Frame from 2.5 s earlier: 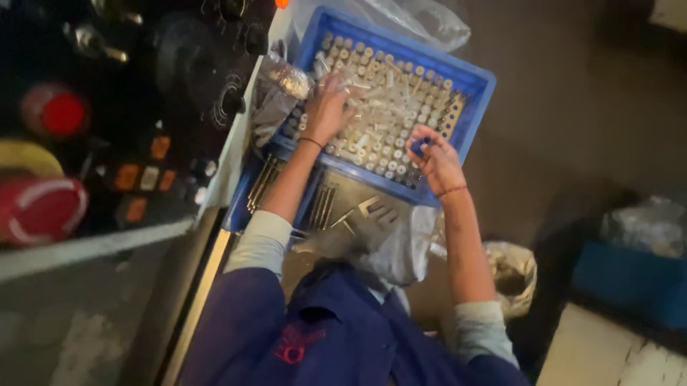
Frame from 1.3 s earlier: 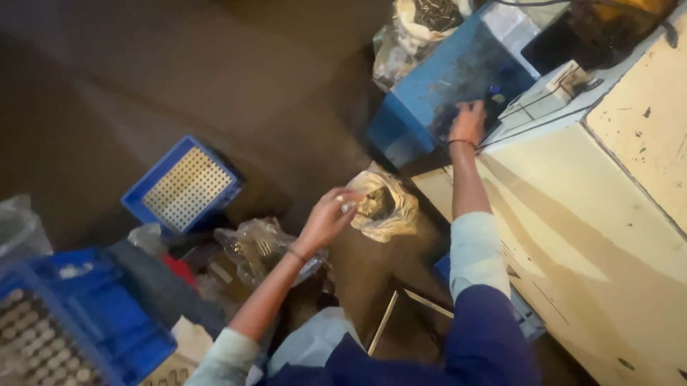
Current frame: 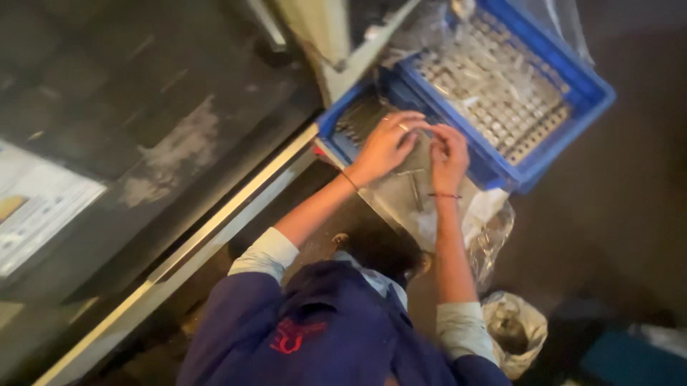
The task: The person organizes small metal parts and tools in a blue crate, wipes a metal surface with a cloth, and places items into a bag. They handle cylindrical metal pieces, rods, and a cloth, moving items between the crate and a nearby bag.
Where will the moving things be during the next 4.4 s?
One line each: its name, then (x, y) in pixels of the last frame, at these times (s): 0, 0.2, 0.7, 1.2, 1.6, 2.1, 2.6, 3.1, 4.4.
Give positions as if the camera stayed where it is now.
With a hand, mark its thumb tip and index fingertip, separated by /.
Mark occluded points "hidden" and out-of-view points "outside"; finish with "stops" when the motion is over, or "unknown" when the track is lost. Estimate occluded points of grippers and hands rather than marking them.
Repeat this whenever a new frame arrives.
left hand: (414, 137)/(425, 125) (321, 113)/(327, 96) (251, 32)/(219, 17) (258, 18)/(226, 9) (261, 24)/(226, 15) (271, 27)/(234, 15) (417, 176)/(423, 163) (458, 302)/(462, 300) (471, 345)/(474, 332)
right hand: (435, 141)/(436, 129) (361, 126)/(357, 116) (287, 76)/(274, 64) (308, 27)/(312, 8) (317, 22)/(321, 8) (324, 28)/(329, 2) (429, 170)/(431, 160) (439, 315)/(448, 308) outside

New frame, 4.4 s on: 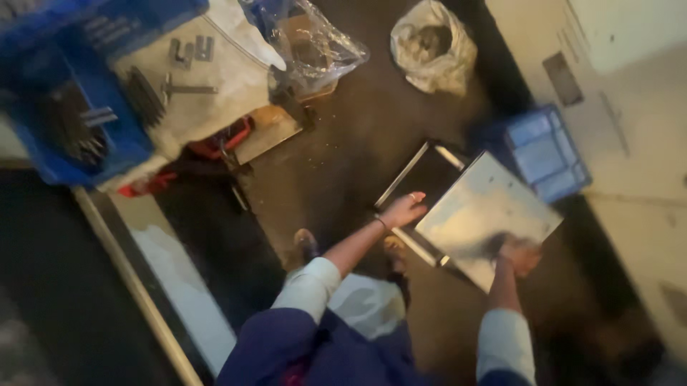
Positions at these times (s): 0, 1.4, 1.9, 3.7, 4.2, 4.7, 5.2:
square-topped metal stool: (483, 220) (263, 272) (255, 256) outside hidden hidden hidden
dark sliding machine door with handle: (48, 306) (48, 306) (48, 306) (48, 306) (48, 306) (48, 306) outside
left hand: (431, 206)/(428, 190) (235, 289)/(226, 287) (233, 272)/(218, 267) outside outside outside outside
right hand: (518, 225)/(545, 237) (287, 252)/(305, 233) (280, 235)/(299, 211) unknown

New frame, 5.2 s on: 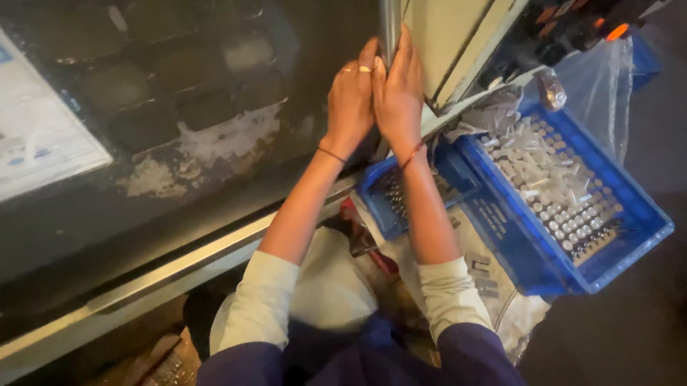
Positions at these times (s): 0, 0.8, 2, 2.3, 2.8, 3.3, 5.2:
dark sliding machine door with handle: (182, 118) (113, 156) (151, 124) (149, 132) (145, 133) (134, 148) outside
left hand: (378, 73)/(371, 39) (329, 92)/(319, 63) (337, 81)/(330, 59) (337, 82)/(330, 59) (335, 83)/(330, 58) (334, 85)/(327, 59) (117, 145)/(71, 129)
right hand: (376, 62)/(406, 28) (324, 83)/(350, 50) (329, 82)/(358, 41) stops

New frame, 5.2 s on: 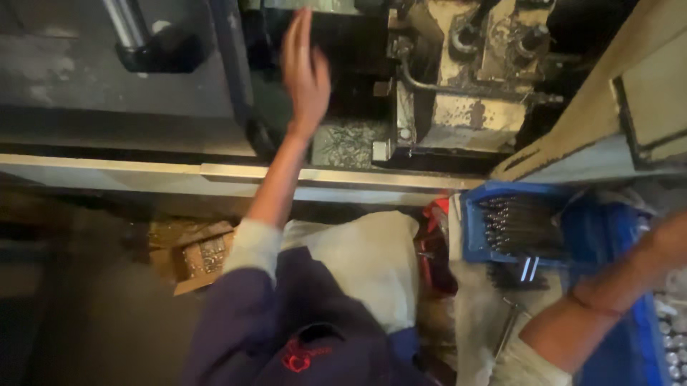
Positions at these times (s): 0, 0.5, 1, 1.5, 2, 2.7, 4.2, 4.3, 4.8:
machined steel rod: hidden hidden (450, 164) (536, 318) (542, 310) stops
dark steel rod: hidden hidden hidden (568, 315) (488, 166) outside outside stops
left hand: (309, 43)/(286, 14) outside (447, 187)/(444, 175) (518, 332)/(511, 314) (481, 187)/(482, 170) outside outside stops

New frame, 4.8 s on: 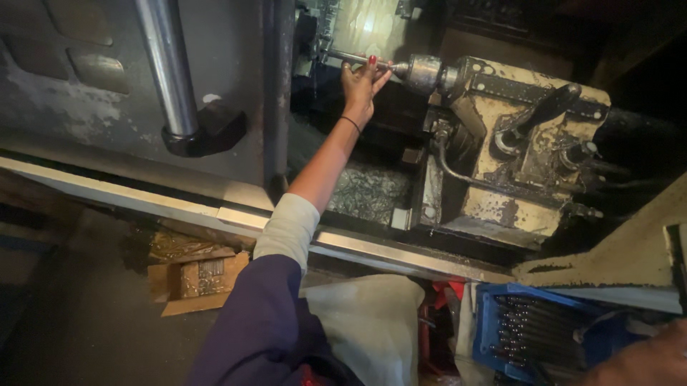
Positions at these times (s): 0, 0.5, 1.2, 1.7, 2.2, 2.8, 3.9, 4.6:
dark sliding machine door with handle: (134, 91) (134, 91) (260, 116) (342, 133) (397, 150) stops
dark steel rod: (357, 59) (397, 68) hidden hidden hidden hidden hidden hidden
left hand: (373, 59)/(363, 58) (322, 99)/(309, 69) (411, 139)/(404, 136) (654, 254)/(647, 253) (662, 323)/(676, 307) outside outside outside
right hand: (672, 329)/(673, 336) outside (672, 341)/outside (672, 353)/outside outside outside outside outside

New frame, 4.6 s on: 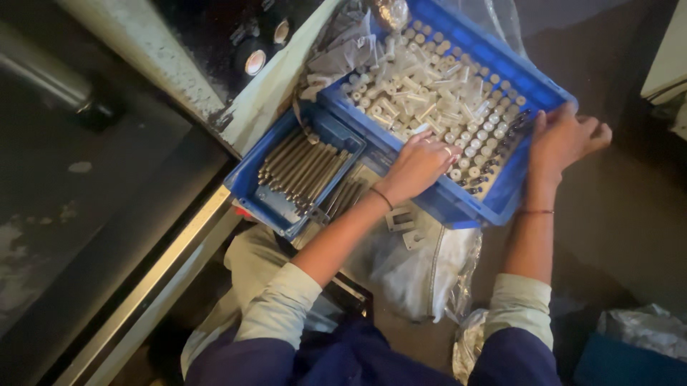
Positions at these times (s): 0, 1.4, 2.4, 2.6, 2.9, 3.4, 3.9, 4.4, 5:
left hand: (452, 160)/(457, 152) (454, 120)/(456, 119) (454, 119)/(459, 117) (454, 120)/(460, 119) (462, 123)/(471, 117) (463, 125)/(468, 121) (463, 127)/(469, 121) (468, 125)/(472, 114) (466, 122)/(471, 109)
right hand: (545, 119)/(554, 120) (543, 106)/(548, 104) (551, 112)/(553, 116) (547, 118)/(543, 114) (523, 137)/(532, 135) (544, 110)/(553, 109) (537, 118)/(542, 121) (532, 109)/(543, 109) (544, 114)/(552, 115)

